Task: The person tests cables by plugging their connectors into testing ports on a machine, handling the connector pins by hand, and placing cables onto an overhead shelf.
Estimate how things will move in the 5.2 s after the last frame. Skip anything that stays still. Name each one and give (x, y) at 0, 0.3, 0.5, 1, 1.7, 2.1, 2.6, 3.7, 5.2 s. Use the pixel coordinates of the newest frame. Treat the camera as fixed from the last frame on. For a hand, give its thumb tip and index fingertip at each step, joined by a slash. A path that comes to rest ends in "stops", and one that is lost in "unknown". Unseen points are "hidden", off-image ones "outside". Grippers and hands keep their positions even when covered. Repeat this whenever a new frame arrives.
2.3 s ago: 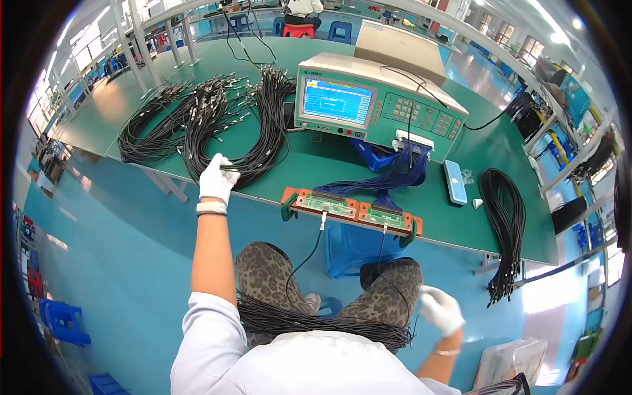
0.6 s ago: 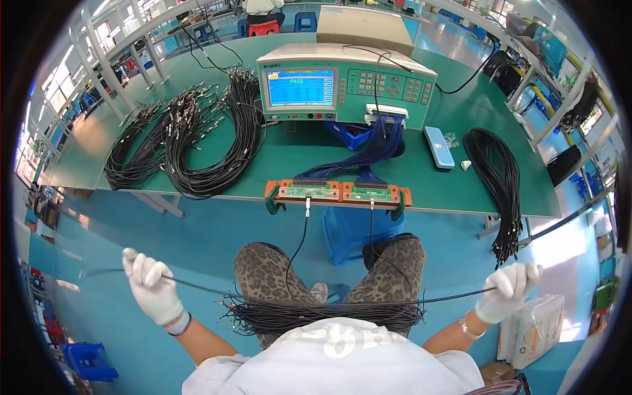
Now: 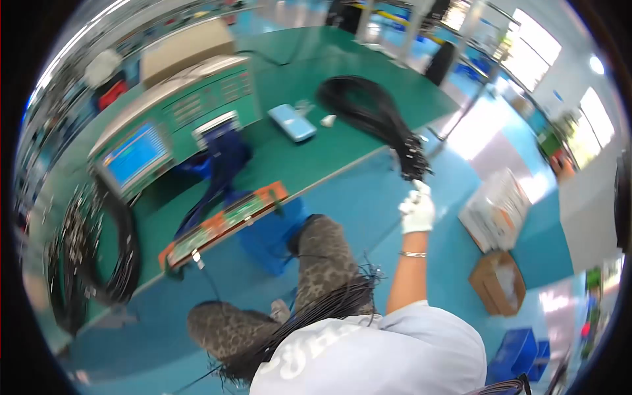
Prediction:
black cable with metal connectors: (321, 301) (276, 278) (257, 285) (250, 293) stops
left hand: (140, 345)/(138, 339) (138, 359)/(129, 350) (150, 315)/(151, 307) (189, 261)/(197, 260) (197, 264)/(206, 266) (195, 257)/(205, 258) (193, 258)/(203, 259) (194, 258)/(204, 260) (103, 298)/(111, 292)
right hand: (423, 186)/(418, 180) (371, 187)/(362, 186) (311, 208)/(302, 209) (243, 219)/(240, 226) (249, 222)/(246, 229) (249, 219)/(245, 226) (268, 220)/(263, 222) (282, 226)/(277, 217) (308, 229)/(302, 217)

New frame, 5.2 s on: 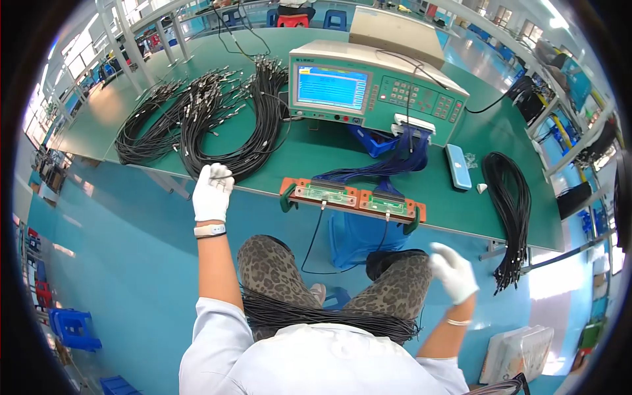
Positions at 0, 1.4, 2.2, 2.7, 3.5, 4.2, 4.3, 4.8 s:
black cable with metal connectors: (227, 177) (357, 307) (351, 287) stops
left hand: (202, 166)/(215, 168) (197, 232)/(203, 223) (319, 218)/(324, 215) (316, 214)/(319, 215) (327, 217)/(333, 227) (322, 208)/(329, 217) stops
right hand: (436, 261)/(435, 248) (493, 265)/(491, 257) (401, 226)/(395, 225) (390, 215)/(383, 216) (389, 216)/(381, 220) stops

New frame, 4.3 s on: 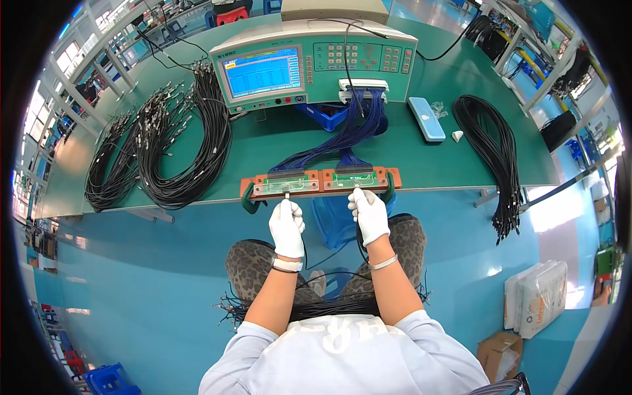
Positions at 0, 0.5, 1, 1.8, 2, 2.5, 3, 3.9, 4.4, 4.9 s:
left hand: (285, 202)/(295, 209) (283, 201)/(294, 207) (282, 197)/(292, 204) (252, 212)/(257, 209) (259, 212)/(265, 211) (264, 207)/(276, 203) (285, 193)/(299, 196) (283, 205)/(296, 211) unknown
right hand: (359, 189)/(352, 197) (359, 190)/(352, 199) (368, 196)/(361, 214) (385, 200)/(380, 196) (377, 201)/(372, 201) (373, 194)/(364, 197) (360, 198)/(352, 201) (358, 197)/(352, 201) (358, 196)/(352, 201) (359, 191)/(352, 197)

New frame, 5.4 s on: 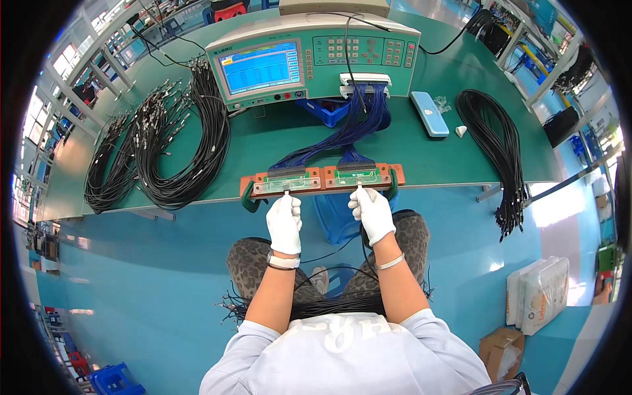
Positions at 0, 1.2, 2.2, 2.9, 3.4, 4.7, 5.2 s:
black cable with metal connectors: (326, 256) (317, 243) (332, 281) stops
black cable with metal connectors: (334, 267) (329, 283) (329, 283) (329, 283) (326, 288) (323, 236) (324, 234)
left hand: (284, 197)/(297, 202) (197, 272)/(196, 266) (263, 209)/(271, 204) (289, 264)/(291, 254) (260, 295)/(265, 301) (287, 203)/(297, 205) (285, 201)/(295, 203)
right hand: (361, 189)/(353, 196) (437, 234)/(445, 230) (381, 195)/(373, 200) (369, 230)/(362, 231) (419, 254)/(414, 261) (359, 193)/(353, 201) (360, 192)/(354, 200)

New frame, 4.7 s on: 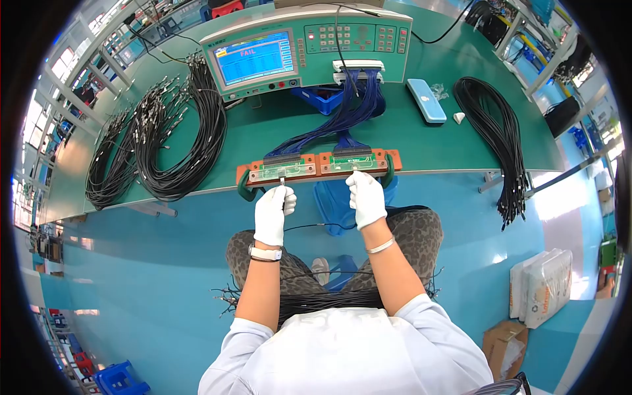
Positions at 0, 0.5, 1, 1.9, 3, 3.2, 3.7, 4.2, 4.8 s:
left hand: (282, 190)/(292, 192) (281, 188)/(290, 190) (279, 188)/(289, 190) (253, 207)/(260, 205) (267, 216)/(272, 216) (267, 217)/(272, 216) (273, 199)/(275, 195) (282, 187)/(289, 187) (289, 201)/(297, 199)
right hand: (355, 179)/(349, 186) (356, 178)/(349, 185) (357, 175)/(351, 184) (390, 191)/(382, 192) (398, 213)/(394, 213) (398, 214)/(394, 214) (397, 213)/(392, 213) (361, 176)/(352, 179) (352, 197)/(344, 200)

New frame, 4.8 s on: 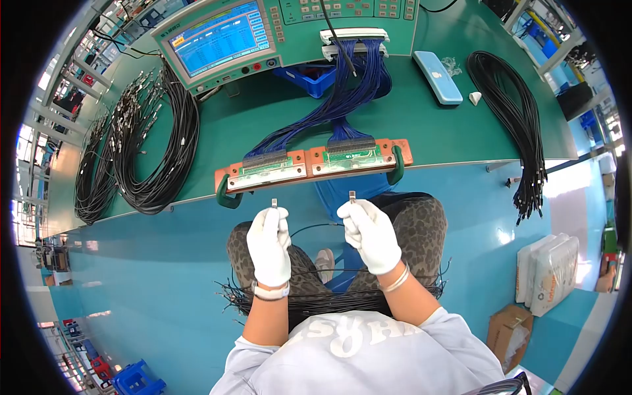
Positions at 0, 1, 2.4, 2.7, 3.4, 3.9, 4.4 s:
black cable with metal connectors: (326, 224) (362, 253) (333, 288) (357, 285) (325, 263) (293, 267) (303, 268)
left hand: (275, 215)/(285, 211) (306, 344)/(307, 334) (308, 349)/(311, 341) (309, 341)/(328, 321) (317, 337)/(332, 324) (323, 344)/(320, 334) (327, 346)/(324, 336)
right hand: (352, 207)/(342, 211) (332, 339)/(323, 336) (332, 357)/(316, 350) (348, 324)/(334, 307) (339, 329)/(324, 321) (348, 338)/(334, 326) (348, 339)/(337, 336)

